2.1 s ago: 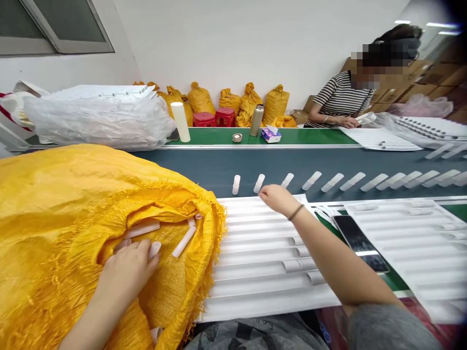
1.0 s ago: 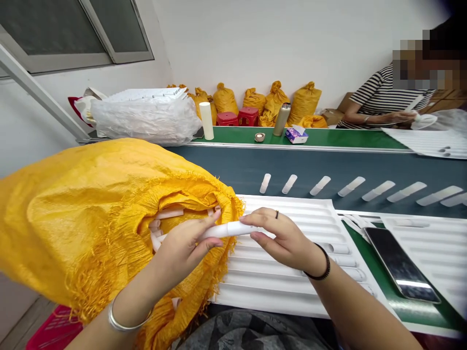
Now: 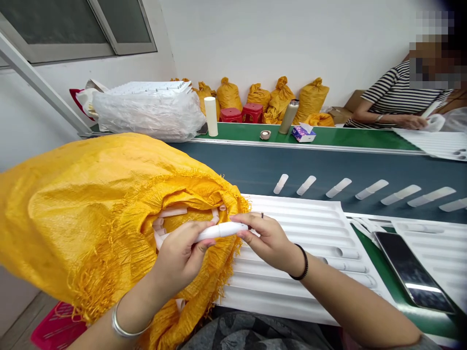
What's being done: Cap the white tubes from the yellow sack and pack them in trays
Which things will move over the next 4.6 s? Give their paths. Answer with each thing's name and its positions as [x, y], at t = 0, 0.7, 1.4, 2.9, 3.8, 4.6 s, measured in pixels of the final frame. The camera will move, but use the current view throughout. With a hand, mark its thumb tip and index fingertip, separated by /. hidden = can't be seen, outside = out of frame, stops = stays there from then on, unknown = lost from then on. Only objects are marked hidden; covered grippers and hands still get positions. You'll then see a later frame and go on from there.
white tube: [207, 233] [266, 178] [328, 181] stops
white tube cap: [233, 228] [263, 186] [320, 190] stops
white tube: hidden [212, 226] [234, 235] [229, 239] [302, 178] [302, 178]
white tube cap: hidden hidden [314, 263] [257, 236] [289, 188] [289, 188]
white tube cap: hidden hidden hidden hidden [352, 253] [297, 240]
left hand: [212, 239]/[216, 225] [211, 226]/[210, 228] [235, 243]/[237, 232] [226, 247]/[234, 234] [193, 227]/[189, 222] [235, 251]/[248, 237]
right hand: [238, 235]/[229, 221] [262, 189]/[268, 185] [318, 273]/[308, 256] [253, 245]/[243, 238] [334, 220]/[332, 228] [301, 245]/[292, 232]

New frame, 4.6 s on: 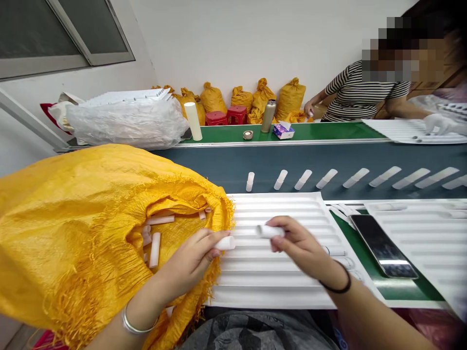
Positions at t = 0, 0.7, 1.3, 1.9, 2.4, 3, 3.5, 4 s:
white tube: [223, 243] hidden hidden [215, 187] [274, 174] stops
white tube cap: [270, 231] [236, 224] [228, 222] [229, 199] [270, 183] stops
white tube: hidden hidden hidden hidden hidden [186, 230] [220, 243] [206, 248]
white tube cap: [336, 252] [336, 252] [336, 252] hidden hidden [315, 250] [244, 240] [217, 240]
left hand: [216, 249]/[229, 235] [203, 240]/[210, 228] [203, 243]/[207, 228] [176, 240]/[163, 216] [162, 244]/[155, 230] [190, 236]/[189, 225] [213, 255]/[224, 237] [216, 253]/[217, 260]
right hand: [277, 236]/[269, 225] [246, 228]/[239, 217] [242, 223]/[237, 220] [230, 204]/[231, 200] [257, 190]/[261, 183] [325, 250]/[318, 253] [257, 245]/[248, 230] [249, 245]/[235, 235]

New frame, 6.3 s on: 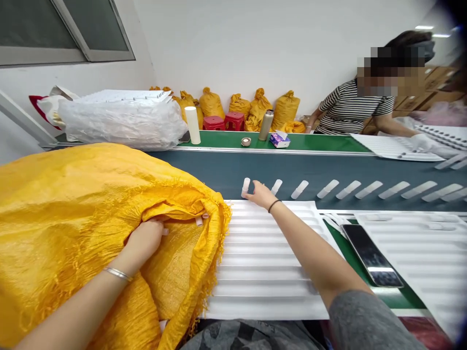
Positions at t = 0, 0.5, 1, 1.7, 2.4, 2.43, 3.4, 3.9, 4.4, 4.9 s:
white tube: [246, 184] [317, 188] stops
white tube cap: [244, 193] [308, 195] stops
white tube: hidden [184, 224] [218, 238] [218, 243] [240, 185] [242, 183] [294, 187] stops
white tube cap: hidden [326, 259] [257, 238] [242, 235] hidden hidden [289, 194] stops
white tube: hidden hidden hidden hidden hidden hidden [235, 230] [250, 265] [238, 252] [242, 236]
white tube cap: hidden hidden hidden hidden hidden hidden [318, 260] [253, 249] [245, 240] [242, 237]
left hand: [168, 227]/[165, 231] [189, 228]/[190, 221] [217, 242]/[208, 231] [213, 254]/[223, 234] [147, 241]/[149, 231] [141, 243]/[142, 234] [209, 241]/[215, 228] [224, 262]/[233, 243] [212, 250]/[221, 234] [207, 250]/[222, 235]
right hand: [247, 194]/[253, 188] [337, 259]/[332, 260] [257, 245]/[252, 232] [248, 233]/[239, 230] [239, 191]/[241, 190] [240, 189]/[242, 188] [319, 266]/[311, 259] [259, 254]/[247, 241] [247, 234]/[240, 235] [241, 229]/[246, 246]

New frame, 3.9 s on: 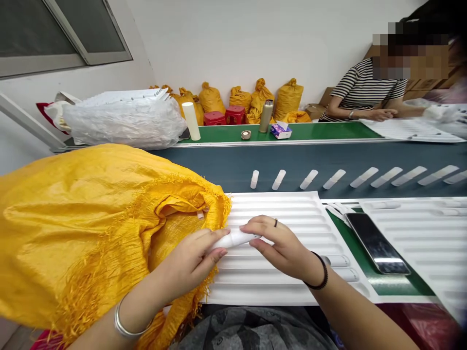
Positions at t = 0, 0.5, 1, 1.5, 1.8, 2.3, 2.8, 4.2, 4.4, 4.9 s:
white tube: [222, 241] [206, 228] [219, 218] [213, 225] [244, 181] [262, 176] stops
white tube cap: [244, 235] [238, 228] [235, 226] [230, 232] [242, 213] [261, 183] stops
white tube: hidden hidden hidden hidden hidden [178, 219] [189, 233] [212, 237] stops
white tube cap: hidden hidden hidden hidden hidden [326, 274] [324, 271] [239, 230] [236, 232] [230, 234]
left hand: [221, 250]/[230, 233] [209, 240]/[217, 224] [205, 240]/[219, 225] [214, 246]/[223, 229] [186, 221]/[186, 220] [168, 220]/[172, 217] [180, 241]/[184, 236] [209, 251]/[215, 232] [210, 251]/[217, 234] [202, 245]/[205, 223]
right hand: [254, 241]/[242, 230] [243, 224]/[237, 225] [237, 219]/[243, 235] [232, 244]/[223, 232] [242, 191]/[243, 189] [281, 202]/[280, 201] [328, 271]/[317, 265] [245, 231]/[236, 230] [242, 231]/[235, 236] [228, 236]/[227, 229]

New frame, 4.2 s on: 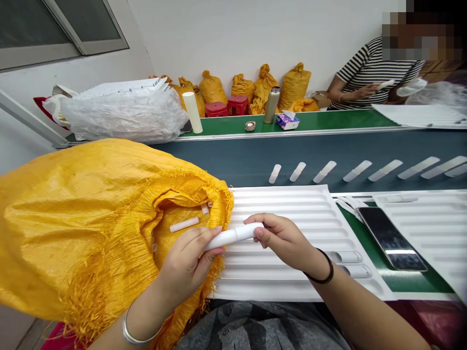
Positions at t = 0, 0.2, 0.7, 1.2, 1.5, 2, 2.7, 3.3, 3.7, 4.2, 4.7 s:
white tube: [221, 239] [222, 241] [218, 239] [263, 170] stops
white tube cap: [250, 230] [247, 233] [238, 232] [260, 178] stops
white tube: [184, 225] [184, 225] [184, 225] [192, 220] [206, 229] [220, 238] [214, 243] [250, 168] [261, 167] stops
white tube cap: [349, 257] [349, 257] [349, 257] [349, 257] [350, 257] [298, 235] [242, 234] [252, 198] [258, 176] stops
white tube: hidden hidden hidden hidden hidden hidden hidden hidden [148, 234] [194, 230] [223, 237]
white tube cap: [355, 271] [355, 271] [355, 271] [355, 271] [355, 271] [355, 271] [355, 271] [357, 272] [358, 272] [359, 273] [263, 233]
left hand: [216, 249]/[222, 230] [217, 249]/[224, 232] [208, 242]/[210, 219] [192, 224]/[193, 221] [203, 235]/[205, 224] [218, 239]/[205, 220] [219, 249]/[223, 233] [174, 248]/[173, 232] [143, 255]/[149, 240] [194, 234]/[195, 223] [216, 242]/[214, 230]
right hand: [254, 229]/[243, 227] [251, 229]/[243, 233] [235, 232]/[234, 225] [271, 183]/[276, 183] [361, 255]/[347, 252] [307, 244]/[294, 227] [250, 237]/[241, 227] [244, 175]/[246, 173] [269, 185]/[275, 180] [364, 277]/[353, 269] [266, 239]/[259, 226]

